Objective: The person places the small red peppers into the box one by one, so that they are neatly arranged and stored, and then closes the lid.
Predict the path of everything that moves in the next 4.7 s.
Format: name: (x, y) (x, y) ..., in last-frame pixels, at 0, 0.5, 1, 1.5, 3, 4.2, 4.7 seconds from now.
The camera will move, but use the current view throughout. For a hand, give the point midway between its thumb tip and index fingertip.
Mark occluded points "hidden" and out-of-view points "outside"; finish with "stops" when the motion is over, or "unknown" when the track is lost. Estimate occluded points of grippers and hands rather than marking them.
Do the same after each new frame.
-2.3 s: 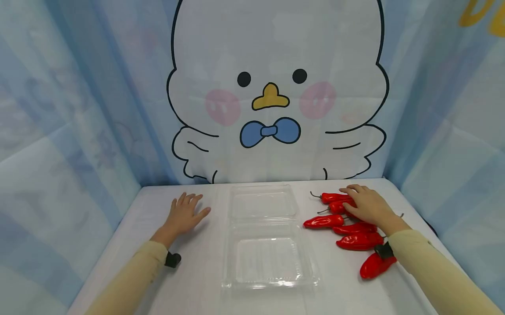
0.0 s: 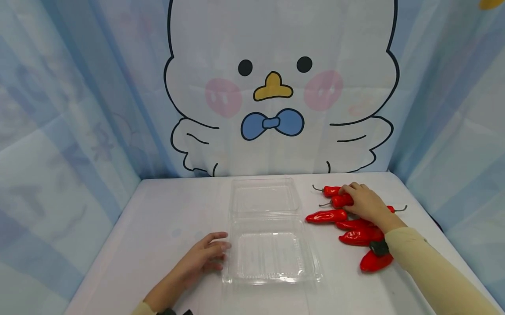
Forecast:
red chili pepper: (346, 201) (346, 201) (343, 199) (343, 196) (341, 196) (327, 200) (323, 203)
right hand: (342, 201) (341, 201) (338, 199) (338, 195) (336, 192) (323, 197) (318, 199)

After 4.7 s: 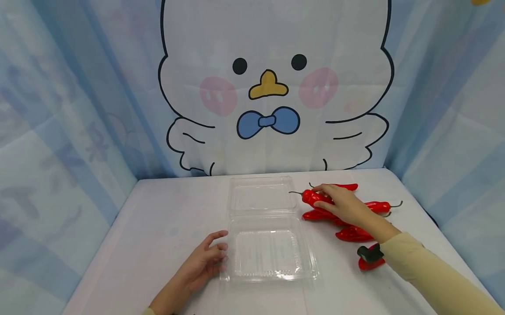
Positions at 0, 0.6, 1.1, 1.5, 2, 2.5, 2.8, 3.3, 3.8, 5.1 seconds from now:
red chili pepper: (320, 200) (311, 208) (303, 215) (297, 225) (288, 238) (279, 252) (277, 257) (276, 262) (276, 268) (278, 270)
right hand: (314, 196) (306, 202) (297, 210) (292, 220) (281, 233) (273, 248) (273, 254) (273, 262) stops

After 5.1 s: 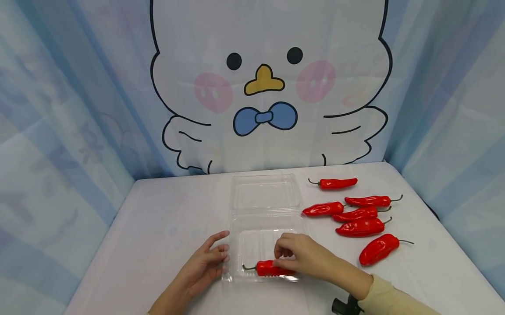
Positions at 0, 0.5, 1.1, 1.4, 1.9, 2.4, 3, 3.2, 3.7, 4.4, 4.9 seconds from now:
red chili pepper: (324, 209) (324, 209) (324, 209) (324, 209) (322, 210) (320, 209) (321, 209) (322, 207) (322, 202) (325, 194) (328, 183)
right hand: (276, 261) (284, 248) (299, 229) (303, 222) (314, 211) (313, 210) (313, 211) (314, 210) (314, 204) (318, 193) (325, 181)

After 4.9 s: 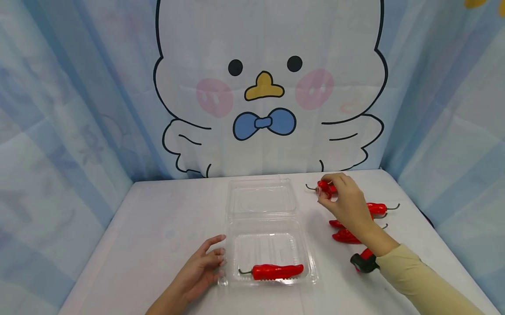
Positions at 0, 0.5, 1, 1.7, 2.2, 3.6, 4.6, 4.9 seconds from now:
red chili pepper: (325, 188) (320, 185) (316, 189) (304, 201) (295, 214) (276, 238) (273, 254) (273, 252)
right hand: (322, 187) (325, 180) (326, 180) (316, 188) (307, 200) (284, 226) (284, 252) (279, 251)

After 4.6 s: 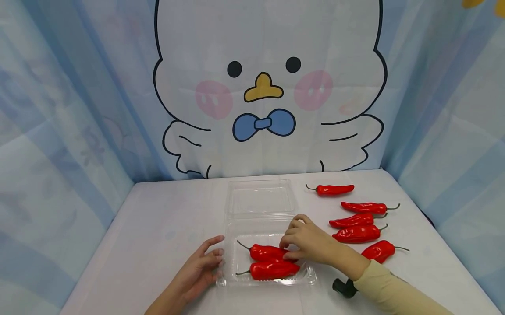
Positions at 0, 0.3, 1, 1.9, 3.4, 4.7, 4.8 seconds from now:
right hand: (283, 252) (279, 252) (270, 254) (273, 249) (346, 249) (372, 259) (371, 259)

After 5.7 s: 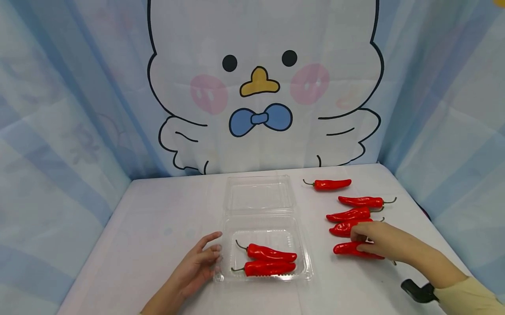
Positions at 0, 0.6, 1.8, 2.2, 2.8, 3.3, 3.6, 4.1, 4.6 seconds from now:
plump red chili pepper: (359, 250) (347, 241) (326, 219) (314, 217) (296, 222) (286, 226) (279, 231) (272, 234) (271, 239)
right hand: (354, 249) (342, 239) (327, 204) (318, 206) (305, 216) (293, 221) (288, 226) (280, 230) (279, 237)

